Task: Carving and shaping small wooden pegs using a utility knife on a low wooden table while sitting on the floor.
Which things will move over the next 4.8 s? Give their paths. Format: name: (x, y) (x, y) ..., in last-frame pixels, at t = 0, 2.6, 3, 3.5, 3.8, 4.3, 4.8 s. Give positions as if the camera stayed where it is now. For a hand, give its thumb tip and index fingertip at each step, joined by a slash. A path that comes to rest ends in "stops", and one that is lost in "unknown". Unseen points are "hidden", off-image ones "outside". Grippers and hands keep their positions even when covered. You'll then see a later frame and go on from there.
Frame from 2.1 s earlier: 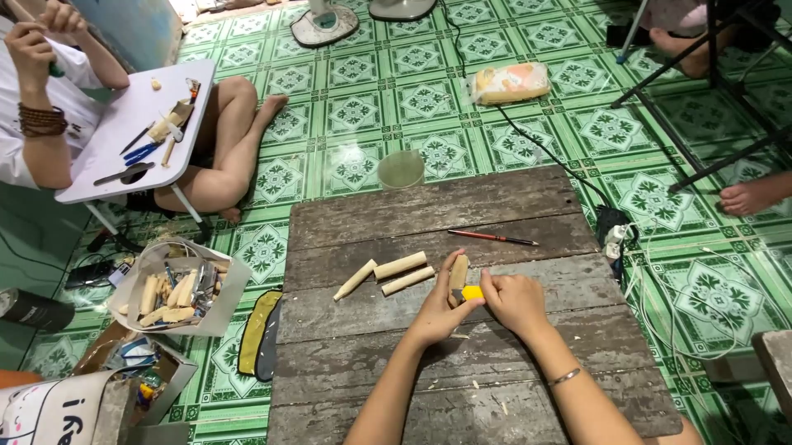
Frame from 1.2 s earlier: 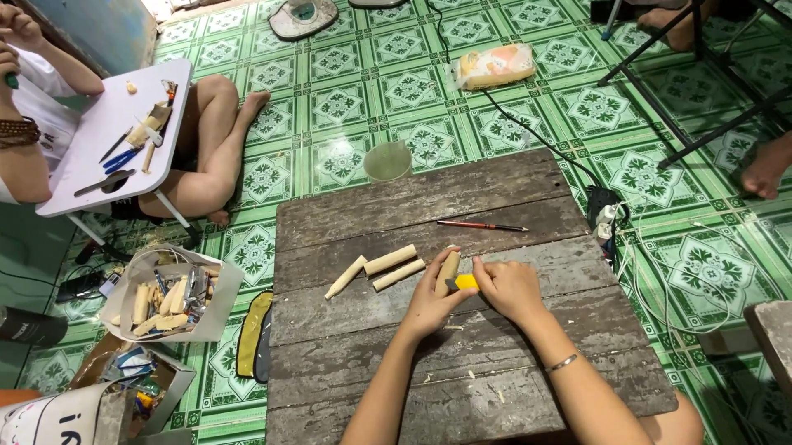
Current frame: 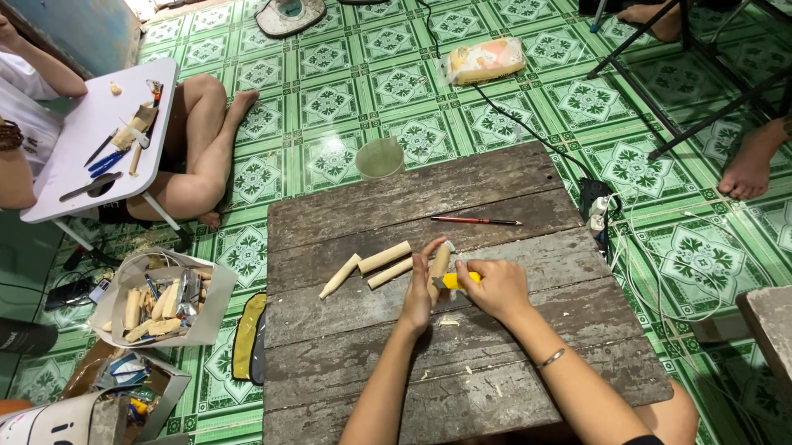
yellow utility knife: (460, 281) (476, 273) (459, 274) (465, 272) stops
left hand: (409, 253)/(446, 237) (462, 276)/(450, 239) (458, 277)/(444, 239) (467, 282)/(445, 233) (471, 280)/(451, 238) stops

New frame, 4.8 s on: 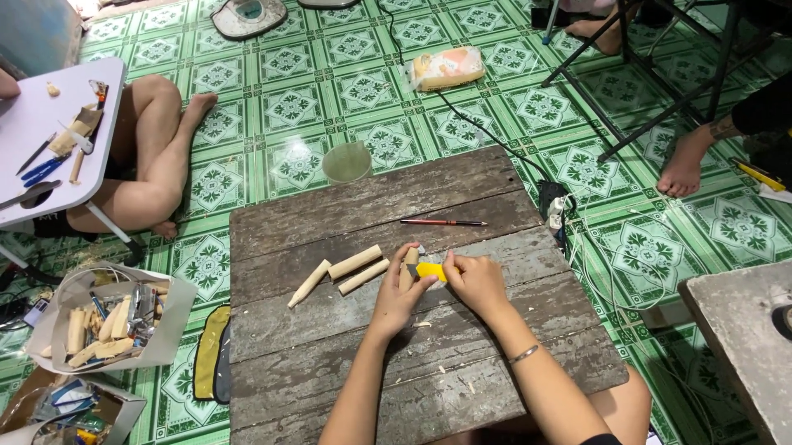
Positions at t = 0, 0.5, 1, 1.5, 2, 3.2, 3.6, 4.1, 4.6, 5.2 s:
left hand: (437, 277)/(418, 244) (426, 275)/(398, 234) (428, 275)/(408, 236) (427, 276)/(400, 234) (427, 269)/(404, 238) (431, 280)/(408, 238) (429, 277)/(411, 242) (427, 277)/(409, 240) (424, 272)/(406, 241) (426, 277)/(402, 238)
right hand: (449, 255)/(458, 279) (434, 284)/(431, 267) (433, 287)/(431, 266) (432, 290)/(431, 269) (434, 285)/(433, 264) (435, 286)/(434, 267) (435, 285)/(434, 265) (435, 285)/(434, 266) (438, 269)/(439, 251) (430, 285)/(428, 266)

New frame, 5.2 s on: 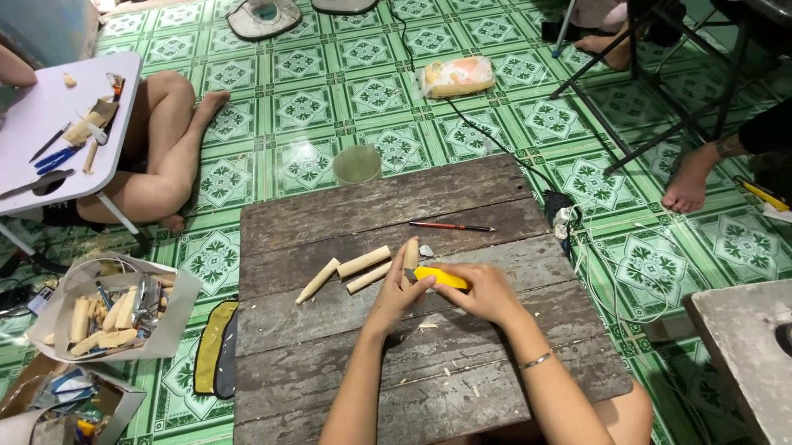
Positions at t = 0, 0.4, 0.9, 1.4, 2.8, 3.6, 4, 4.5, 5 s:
left hand: (435, 281)/(412, 241) (437, 280)/(414, 242) (436, 274)/(419, 244) (451, 292)/(427, 242) (448, 286)/(430, 247) (450, 292)/(427, 243) (449, 293)/(422, 242) (446, 291)/(420, 242) (446, 281)/(425, 247)
right hand: (439, 289)/(438, 270) (443, 289)/(441, 270) (446, 282)/(443, 271) (455, 266)/(461, 286) (458, 263)/(469, 290) stops

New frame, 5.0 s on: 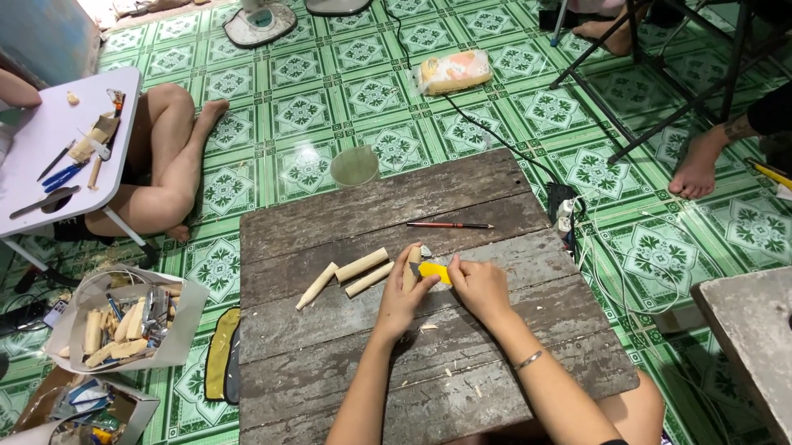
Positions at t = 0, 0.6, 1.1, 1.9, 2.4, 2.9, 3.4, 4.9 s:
yellow utility knife: (437, 272) (437, 278) (452, 254) (453, 250) (452, 252) (460, 247) (443, 249) (451, 263)
left hand: (442, 277)/(420, 243) (441, 285)/(420, 247) (428, 278)/(409, 244) (418, 277)/(403, 253) (400, 265)/(394, 250) (397, 262)/(395, 248) (390, 252)/(391, 236) (398, 252)/(402, 233)
right hand: (452, 258)/(463, 288) (454, 262)/(464, 291) (470, 248)/(468, 279) (472, 247)/(469, 269) (474, 246)/(466, 262) (477, 242)/(465, 255) (454, 249)/(448, 248) (459, 253)/(465, 270)

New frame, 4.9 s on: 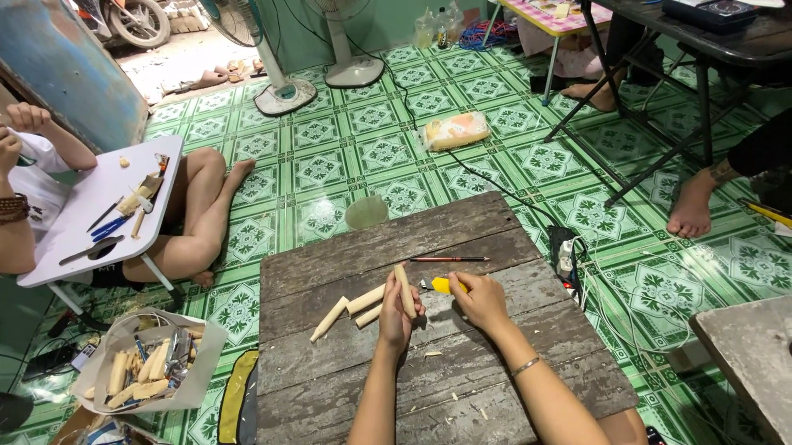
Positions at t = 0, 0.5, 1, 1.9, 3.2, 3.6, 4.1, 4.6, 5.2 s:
yellow utility knife: (444, 286) (441, 290) (436, 300) (437, 300) (435, 299) (434, 298) (434, 308) (430, 305) (427, 303)
partly carved wooden peg: (405, 290) (408, 291) (421, 289) (421, 289) (418, 289) (414, 295) (421, 296) (420, 292) (420, 289)
left hand: (397, 279)/(401, 262) (402, 282)/(406, 264) (445, 307)/(422, 265) (447, 306)/(423, 268) (441, 308)/(419, 271) (439, 307)/(423, 280) (443, 313)/(427, 277) stops
right hand: (450, 275)/(458, 292) (446, 280)/(448, 290) (445, 285)/(448, 299) (445, 285)/(449, 301) (444, 285)/(451, 307) (443, 284)/(448, 305) (441, 294)/(447, 309) (434, 295)/(438, 301) (435, 293)/(438, 300)

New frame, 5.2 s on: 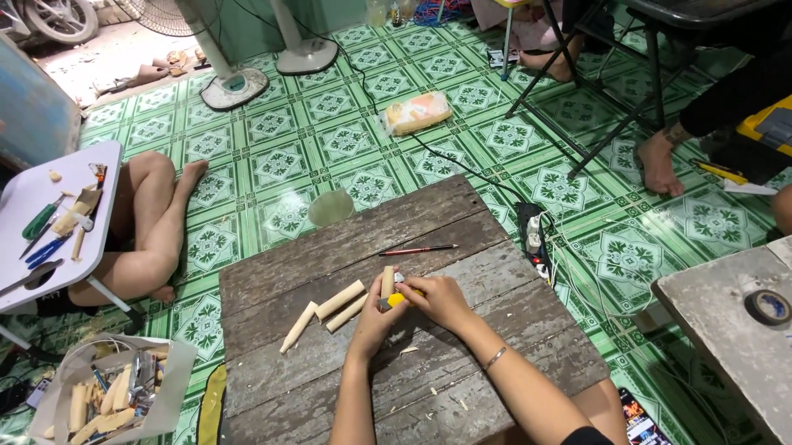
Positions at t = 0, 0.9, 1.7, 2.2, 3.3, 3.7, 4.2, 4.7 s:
yellow utility knife: (396, 299) (395, 301) (407, 289) (418, 264) (414, 274) (415, 273) (422, 260) (404, 292)
partly carved wooden peg: (387, 286) (384, 289) (367, 287) (383, 333) (383, 333) (394, 328) (377, 279) (385, 285)
left hand: (412, 304)/(397, 269) (409, 304)/(395, 271) (368, 288)/(368, 274) (452, 365)/(456, 378) outside (405, 350)/(389, 320) (384, 283)/(373, 269) (409, 293)/(383, 265)
right hand: (403, 288)/(407, 294) (400, 289)/(404, 295) (417, 268)/(420, 283) (434, 253)/(428, 274) (427, 260)/(427, 277) (426, 262)/(427, 279) (434, 250)/(438, 276) (410, 278)/(417, 285)

